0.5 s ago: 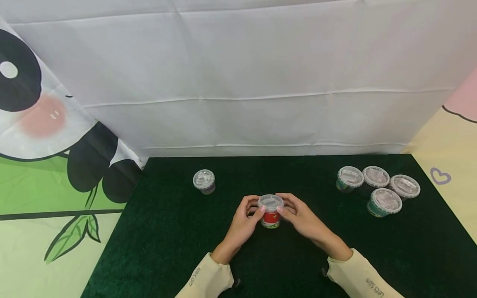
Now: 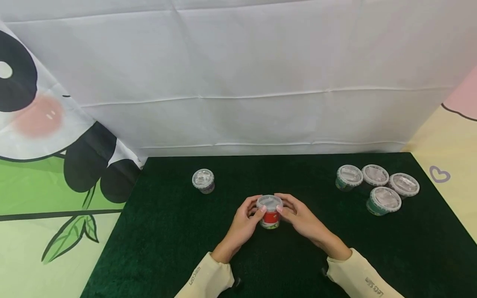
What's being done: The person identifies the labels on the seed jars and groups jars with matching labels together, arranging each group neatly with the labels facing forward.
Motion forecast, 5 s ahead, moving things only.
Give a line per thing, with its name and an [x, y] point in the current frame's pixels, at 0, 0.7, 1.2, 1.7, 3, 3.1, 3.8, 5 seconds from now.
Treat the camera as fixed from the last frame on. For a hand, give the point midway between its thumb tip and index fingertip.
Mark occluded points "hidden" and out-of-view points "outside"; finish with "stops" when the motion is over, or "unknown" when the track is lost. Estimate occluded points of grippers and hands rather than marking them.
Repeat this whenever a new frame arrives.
seed jar with red label: [270, 211] [269, 210] [270, 209] [269, 211] [269, 211] [270, 211] [268, 209] [261, 185]
left hand: [257, 200] [257, 200] [255, 199] [257, 199] [257, 198] [257, 199] [255, 197] [248, 176]
right hand: [270, 200] [268, 201] [270, 199] [270, 200] [269, 199] [269, 199] [267, 197] [259, 176]

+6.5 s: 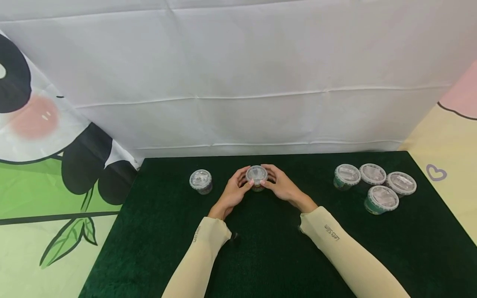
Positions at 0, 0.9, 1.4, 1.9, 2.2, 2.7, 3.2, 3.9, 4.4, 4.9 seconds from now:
left hand: [245, 173] [245, 174] [243, 171] [245, 168] [251, 168] [267, 172] [278, 179] [290, 185] [297, 187] [303, 186]
right hand: [255, 173] [256, 173] [261, 172] [269, 172] [276, 173] [287, 176] unknown

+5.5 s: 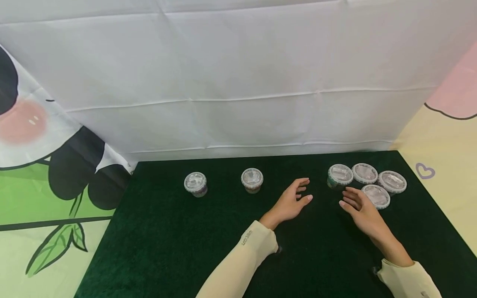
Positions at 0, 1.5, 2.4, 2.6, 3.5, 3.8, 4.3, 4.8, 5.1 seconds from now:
seed jar with teal label: [340, 176] [340, 176] [339, 176] [339, 176] [338, 176] [332, 178] [323, 182] [312, 186] [304, 190]
right hand: [335, 194] [336, 186] [337, 182] [338, 182] [340, 177] [334, 176] [325, 179] [314, 181] [305, 185]

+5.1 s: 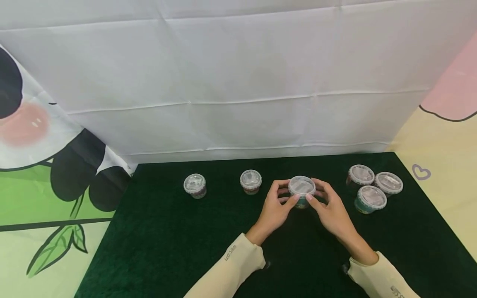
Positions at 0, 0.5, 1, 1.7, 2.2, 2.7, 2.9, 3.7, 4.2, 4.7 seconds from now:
seed jar with teal label: [302, 190] [289, 199] [281, 205] [273, 213] [270, 215] [269, 219] stops
left hand: [288, 187] [275, 195] [268, 201] [258, 208] stops
right hand: [303, 186] [289, 193] [282, 199] [273, 206] [271, 208] stops

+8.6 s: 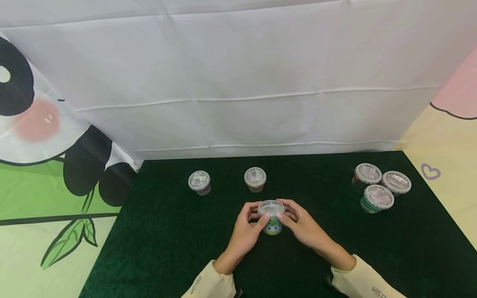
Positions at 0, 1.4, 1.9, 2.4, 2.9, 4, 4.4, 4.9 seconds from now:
seed jar with teal label: [271, 216] [235, 221] [215, 227] [200, 231] [191, 233] stops
left hand: [259, 207] [223, 213] [202, 220] [187, 224] [180, 228] [179, 229] [181, 223] [189, 217]
right hand: [270, 206] [234, 212] [213, 219] [198, 224] [189, 229] [187, 232] [194, 227] [210, 214]

